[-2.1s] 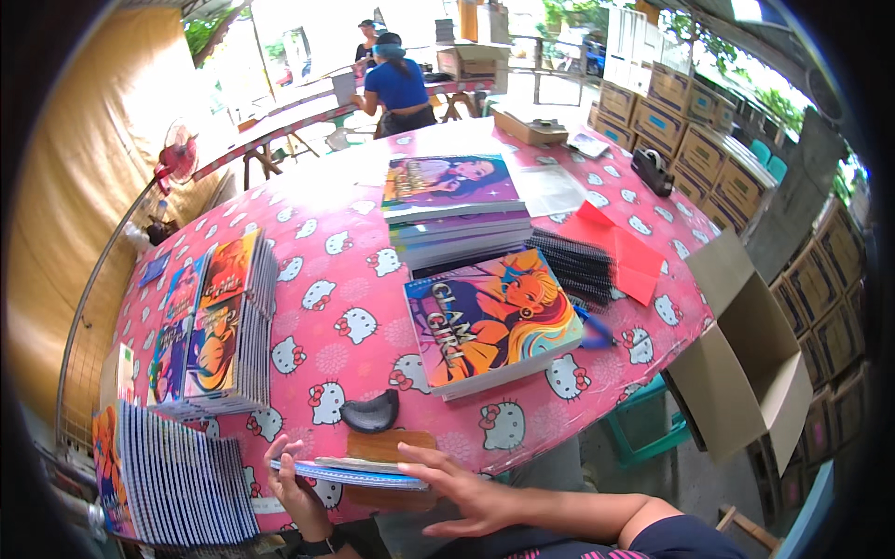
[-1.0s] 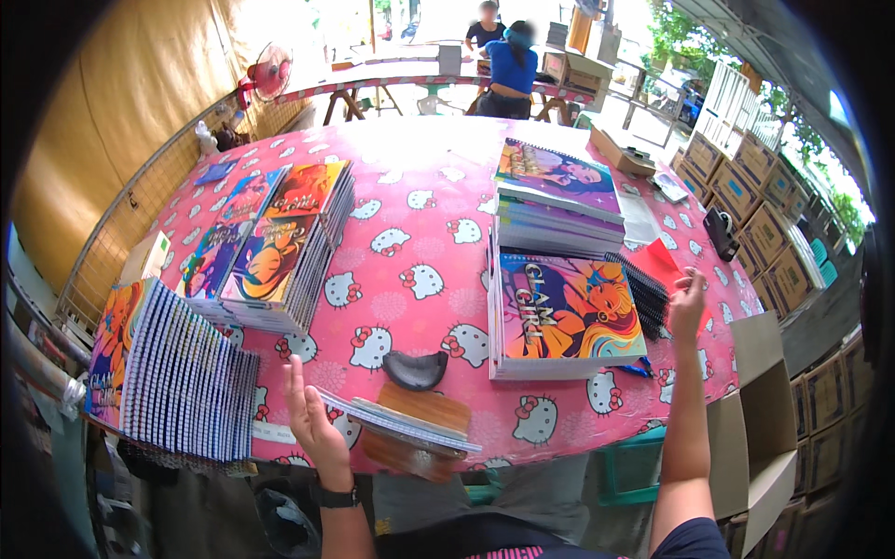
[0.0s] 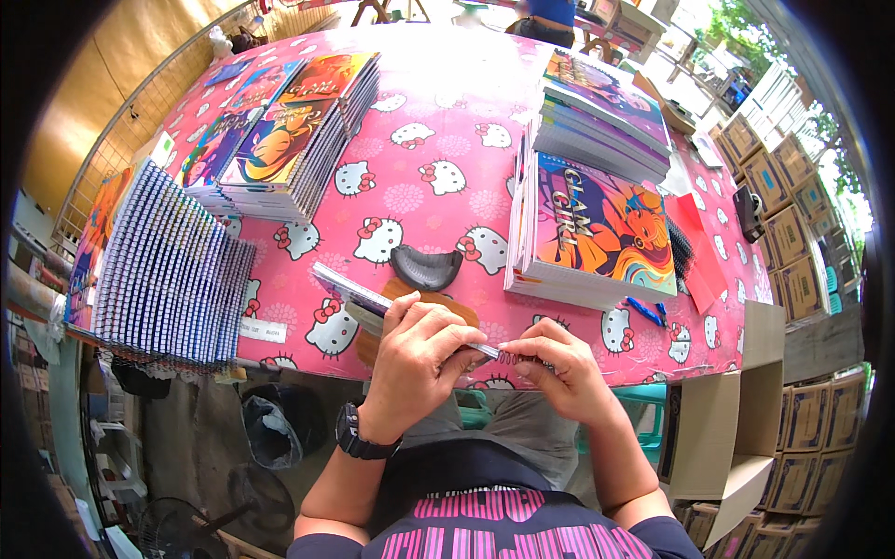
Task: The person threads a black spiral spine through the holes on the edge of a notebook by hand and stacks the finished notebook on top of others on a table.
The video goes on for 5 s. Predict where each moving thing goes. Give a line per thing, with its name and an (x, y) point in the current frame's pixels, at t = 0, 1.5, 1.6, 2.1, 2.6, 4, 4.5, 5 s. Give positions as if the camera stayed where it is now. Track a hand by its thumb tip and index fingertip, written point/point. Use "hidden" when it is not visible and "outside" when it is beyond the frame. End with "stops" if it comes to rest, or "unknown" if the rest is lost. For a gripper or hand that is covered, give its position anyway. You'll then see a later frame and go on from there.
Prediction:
orange and purple Glam Girl notebook: (392, 307) (386, 308) (387, 309) (397, 314) (385, 309) (416, 324) (423, 325) (430, 327)
curved black rubber pad: (425, 267) (496, 298) (498, 305) (512, 361) (471, 348) (400, 302) stops
black spiral coil: (515, 359) (512, 366) (510, 367) (541, 399) (507, 385) (476, 352) (476, 351) (514, 353)
wooden slotted stand: (408, 333) (394, 326) (391, 327) (404, 329) (404, 329) (409, 354) (397, 366) (397, 366)
left hand: (474, 353)/(479, 338) (486, 366)/(482, 345) (489, 366)/(482, 350) (448, 356)/(443, 310) (444, 359)/(435, 288) (383, 310)/(325, 273) (357, 286)/(331, 250) (374, 274)/(352, 242)
right hand: (514, 373)/(505, 345) (512, 317)/(477, 300) (502, 329)/(479, 302) (516, 371)/(505, 356) (501, 352)/(475, 338) (429, 305)/(400, 288) (426, 311)/(397, 279) (416, 348)/(397, 258)

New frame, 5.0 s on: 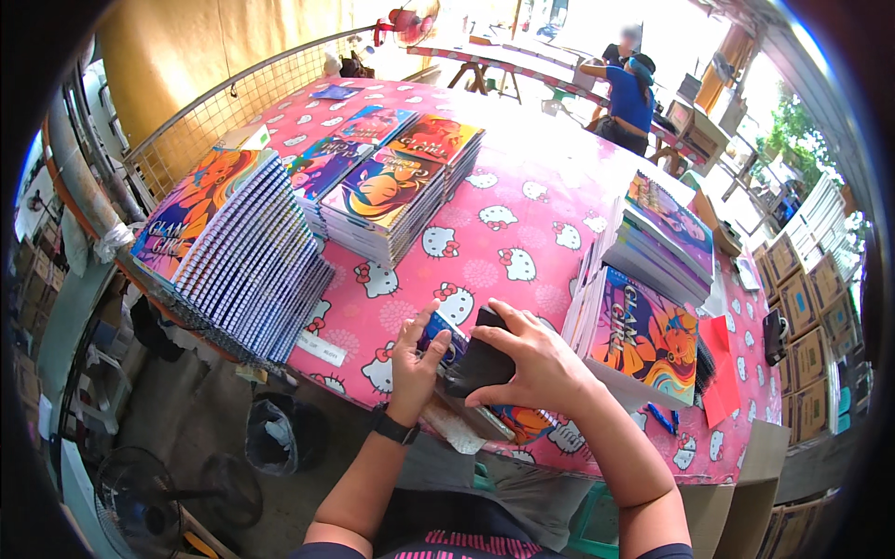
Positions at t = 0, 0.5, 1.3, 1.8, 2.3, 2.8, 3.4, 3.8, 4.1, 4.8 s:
orange and purple Glam Girl notebook: (482, 391) (474, 387) (481, 388) (481, 393) (484, 389) (481, 384) (497, 373) (513, 379) (527, 373) (216, 190)
curved black rubber pad: (482, 361) (477, 371) (500, 364) (485, 371) (483, 353) (472, 325) hidden hidden hidden (502, 351)
black spiral coil: (554, 426) (541, 420) (521, 410) (521, 413) (509, 404) (496, 386) (547, 390) (436, 321) (357, 269) (244, 190)
left hand: (448, 334)/(435, 300) (452, 333)/(438, 302) (450, 363)/(421, 315) (448, 360)/(420, 315) (448, 359)/(421, 315) (447, 358)/(419, 313) (498, 345)/(491, 316) (527, 375)/(517, 358) (529, 368)/(512, 306) (188, 173)/(181, 167)
right hand: (474, 405)/(478, 327) (474, 405)/(483, 345) (504, 393)/(490, 358) (506, 372)/(479, 351) (490, 368)/(479, 344) (472, 344)/(469, 324) (503, 349)/(514, 315) (523, 371)/(551, 362) (545, 369)/(558, 353) (588, 384)/(584, 363)

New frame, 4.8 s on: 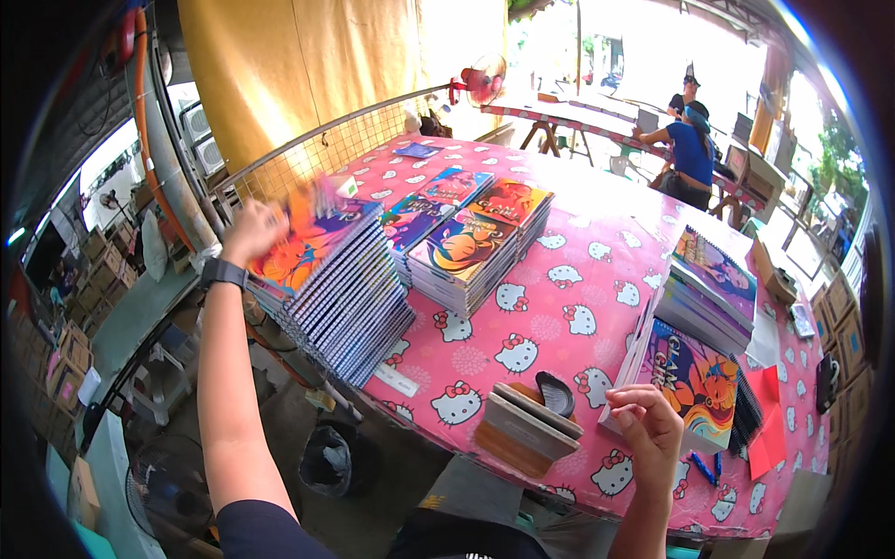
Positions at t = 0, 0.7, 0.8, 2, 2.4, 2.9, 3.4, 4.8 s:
orange and purple Glam Girl notebook: (308, 235) (338, 240) stops
orange and purple Glam Girl notebook: (691, 382) (674, 383) (679, 387) (533, 411) (486, 407) (520, 419) (533, 419) (529, 409)
black spiral coil: (333, 238) (351, 252) stops
left hand: (281, 215)/(274, 209) (302, 234)/(299, 207) (341, 262)/(336, 233) (477, 393)/(479, 374) (454, 372)/(455, 349) (476, 372)/(484, 366) (485, 360)/(497, 349) (564, 446)/(563, 423)
right hand: (618, 417)/(616, 399) (728, 408)/(730, 408) (726, 407)/(724, 409) (589, 451)/(598, 441) (755, 427)/(757, 419) (716, 413)/(719, 412) (758, 398)/(764, 391) (732, 441)/(744, 433)

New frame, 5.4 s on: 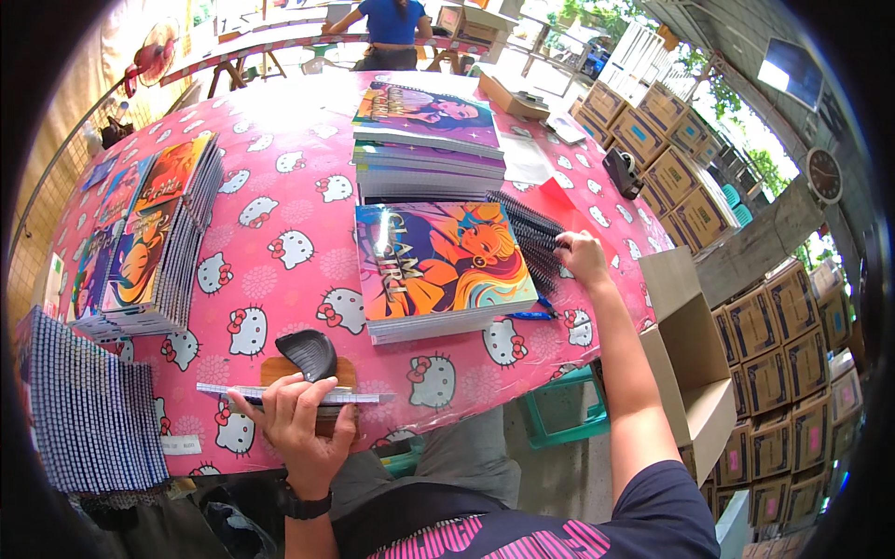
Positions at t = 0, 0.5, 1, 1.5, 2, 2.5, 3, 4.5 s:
black spiral coil: (557, 254) (535, 269) (542, 280) (544, 284) (557, 264) (563, 309) (531, 332) (526, 365)
black spiral coil: hidden hidden hidden hidden hidden (552, 303) (512, 339) (500, 342)
right hand: (556, 250)/(560, 242) (527, 280)/(533, 259) (535, 266)/(539, 267) (534, 291)/(543, 277) (559, 256)/(558, 248) (567, 302)/(563, 289) (531, 324)/(528, 319) (519, 367)/(517, 359)

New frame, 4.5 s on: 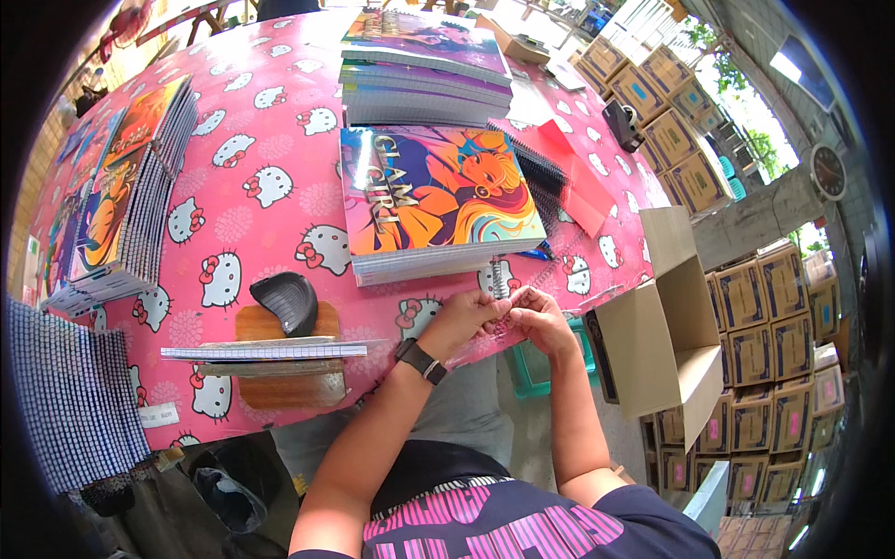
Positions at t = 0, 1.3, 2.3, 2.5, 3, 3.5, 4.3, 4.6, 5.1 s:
black spiral coil: (520, 310) (533, 321) (599, 317) (613, 308) (444, 396) (425, 391) (407, 354) (405, 356) (409, 388)
wooden slotted stand: (288, 363) (288, 363) (288, 363) (288, 363) (288, 363) (288, 363) (288, 363) (288, 363) (263, 367)
left hand: (505, 300)/(502, 309) (506, 316)/(503, 308) (508, 305)/(494, 287) (526, 344)/(505, 296) (435, 385)/(435, 369) (174, 381)/(137, 355) (340, 367)/(344, 352) (343, 360)/(345, 355) (379, 395)/(368, 379)
right hand: (514, 312)/(511, 304) (511, 328)/(520, 319) (554, 329)/(563, 326) (596, 311)/(595, 303) (459, 400)/(432, 357) (411, 341)/(397, 329) (398, 353)/(381, 343) (395, 361)/(374, 340) (337, 342)/(308, 312)

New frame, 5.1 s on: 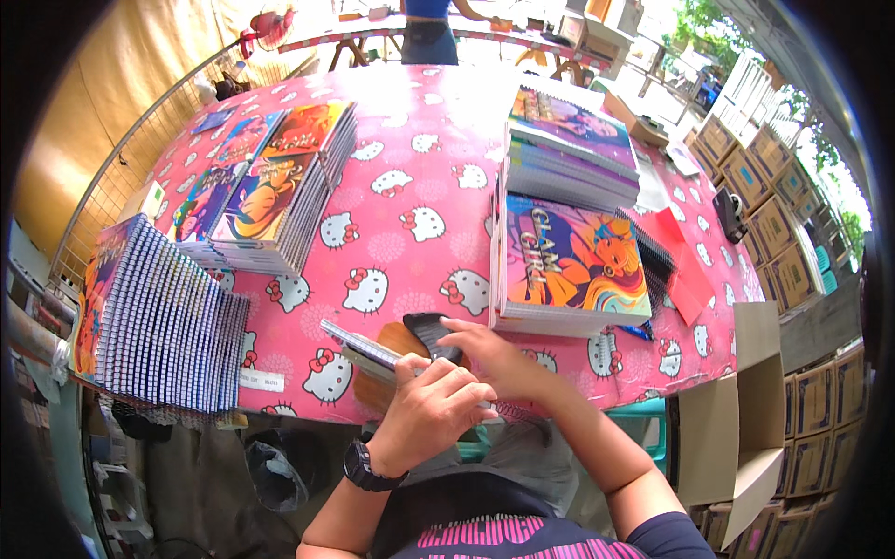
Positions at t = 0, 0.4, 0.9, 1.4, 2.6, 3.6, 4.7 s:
orange and purple Glam Girl notebook: (396, 363) (398, 368) (404, 369) (404, 364) (417, 357) (429, 366) (431, 362)
curved black rubber pad: (431, 334) (471, 362) (507, 380) (522, 382) (473, 366) (423, 339) (419, 325)
black spiral coil: (517, 415) (534, 438) (524, 416) (523, 415) (483, 396) (459, 383) (436, 362)
wooden slotted stand: (392, 372) (385, 375) (387, 376) (387, 376) (410, 389) stops
left hand: (491, 416)/(487, 400) (498, 418)/(489, 396) (493, 411)/(482, 397) (462, 401)/(449, 372) (392, 363)/(324, 320) (363, 338)/(342, 308) (365, 339)/(362, 324)
right hand: (458, 370)/(440, 338) (490, 401)/(475, 362) (510, 420)/(490, 370) (555, 417)/(510, 382) (486, 382)/(455, 363) (448, 344)/(431, 326) (429, 344)/(424, 297)

